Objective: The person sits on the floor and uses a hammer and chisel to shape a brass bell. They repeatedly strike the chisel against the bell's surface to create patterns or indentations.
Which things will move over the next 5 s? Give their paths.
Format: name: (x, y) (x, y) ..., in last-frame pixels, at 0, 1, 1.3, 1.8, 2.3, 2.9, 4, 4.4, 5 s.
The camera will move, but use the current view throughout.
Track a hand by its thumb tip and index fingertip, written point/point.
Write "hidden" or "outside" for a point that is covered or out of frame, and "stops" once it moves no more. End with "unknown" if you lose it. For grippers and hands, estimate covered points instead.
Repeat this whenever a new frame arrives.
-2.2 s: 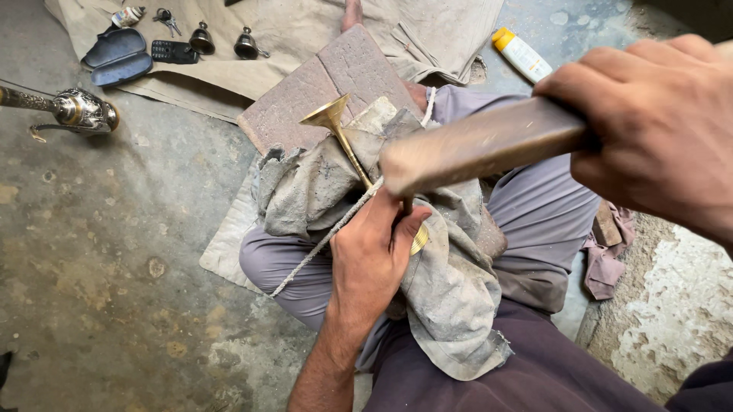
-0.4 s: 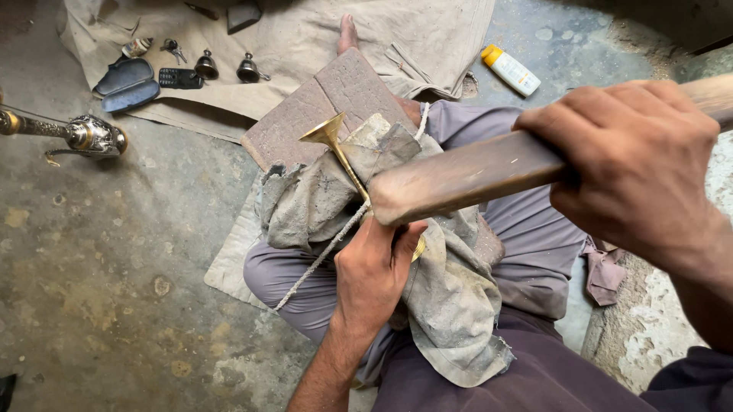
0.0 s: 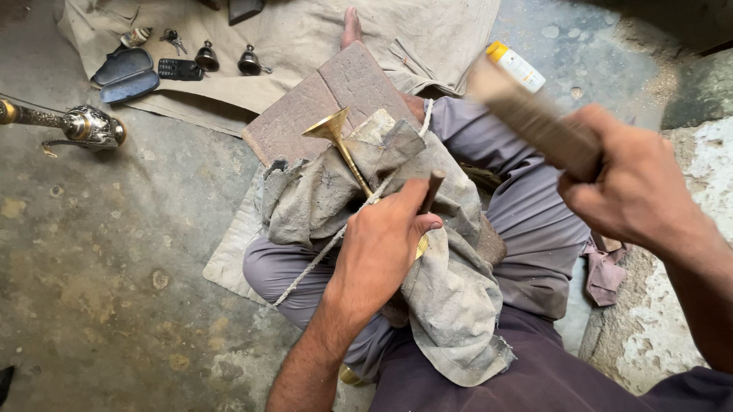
wooden mallet stick: (550, 132) (573, 153) (578, 163) (547, 139) (551, 217) (560, 186) (582, 169) (568, 165) (549, 257)
metal chisel: (428, 197) (447, 192) (400, 191) (415, 200) (466, 221) (425, 215) (424, 211) (434, 211) (476, 244)
left hand: (441, 219)/(421, 195) (433, 211)/(440, 192) (425, 208)/(402, 182) (432, 216)/(414, 181) (436, 234)/(462, 216) (407, 227)/(427, 195) (434, 226)/(425, 199) (442, 232)/(436, 202) (445, 249)/(476, 242)
right hand: (577, 174)/(564, 142) (560, 201)/(568, 161) (575, 190)/(581, 154) (573, 174)/(569, 126) (558, 227)/(562, 202) (583, 187)/(578, 160) (592, 175)/(608, 146) (579, 197)/(580, 162) (540, 263)/(561, 238)

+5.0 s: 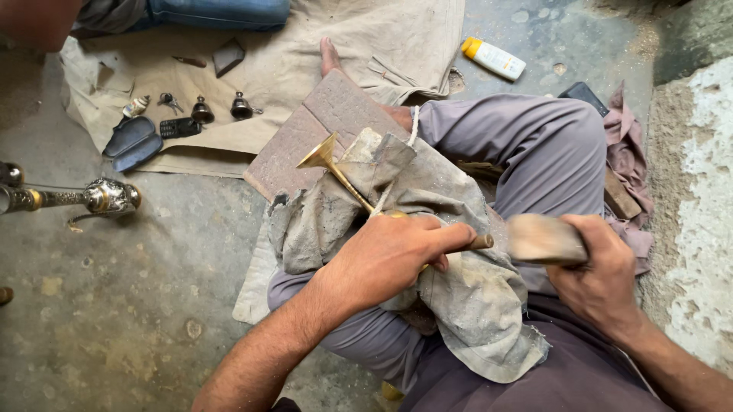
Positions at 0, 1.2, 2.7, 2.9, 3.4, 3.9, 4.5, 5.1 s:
wooden mallet stick: (552, 241) (585, 211) (589, 190) (606, 137) (499, 160) (384, 189) (326, 247) (350, 222)
metal chisel: (470, 243) (373, 267) (349, 262) (383, 249) (393, 246) (353, 256) (360, 281) (357, 277)
left hand: (440, 253)/(469, 241) (375, 258)/(377, 248) (374, 265)/(349, 246) (390, 258)/(377, 238) (385, 261)/(385, 238) (373, 260)/(348, 241) (367, 270)/(359, 263) (380, 270)/(360, 257)
right hand: (544, 249)/(559, 220) (554, 224)/(581, 206) (559, 226)/(578, 184) (591, 198)/(611, 143) (538, 156)/(494, 114) (431, 173)/(410, 140) (340, 235)/(309, 206) (385, 190)/(339, 178)

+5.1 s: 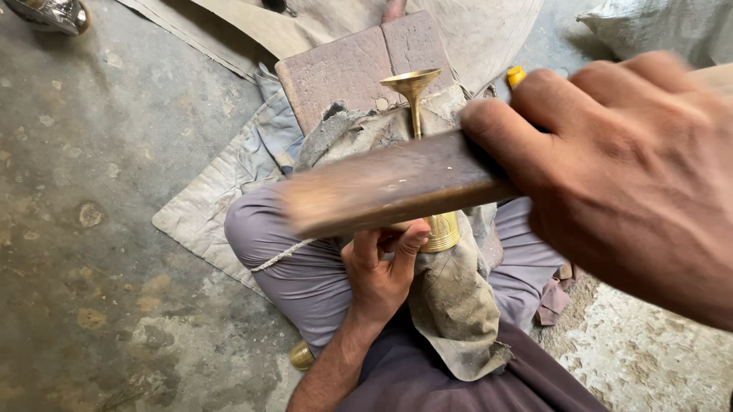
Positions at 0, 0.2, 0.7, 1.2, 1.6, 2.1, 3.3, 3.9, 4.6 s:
wooden mallet stick: (470, 169) (500, 147) (614, 151) (593, 180) (636, 156) (572, 153) (603, 171) (612, 93) (542, 143)
metal chisel: (393, 231) (409, 212) (461, 201) (485, 203) (437, 193) (436, 213) (430, 188) (470, 198) (454, 202)
left hand: (423, 233)/(404, 214) (437, 228)/(421, 207) (460, 218)/(463, 189) (458, 217)/(487, 187) (466, 213)/(449, 190) (467, 221)/(447, 203) (460, 200)/(441, 176) (485, 218)/(476, 193) (475, 222)/(466, 193)
right hand: (534, 153)/(494, 120) (592, 151)/(551, 105) (638, 170)/(630, 131) (623, 189)/(621, 151) (640, 184)/(655, 139) (637, 164)/(615, 110) (644, 174)/(651, 129) (568, 170)/(579, 136) (588, 157)/(587, 118)

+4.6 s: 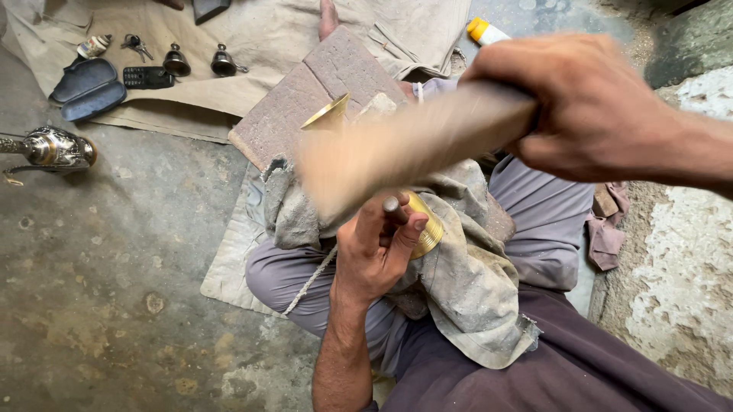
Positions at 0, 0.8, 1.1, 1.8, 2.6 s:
wooden mallet stick: (447, 132) (452, 94) (471, 149) (440, 145) (450, 137)
metal chisel: (396, 212) (397, 216) (386, 236) (396, 217) (402, 207)
right hand: (499, 128)/(479, 91) (490, 161)/(490, 128) (476, 139)/(467, 115) (505, 150)/(478, 114) (525, 155)/(496, 104)

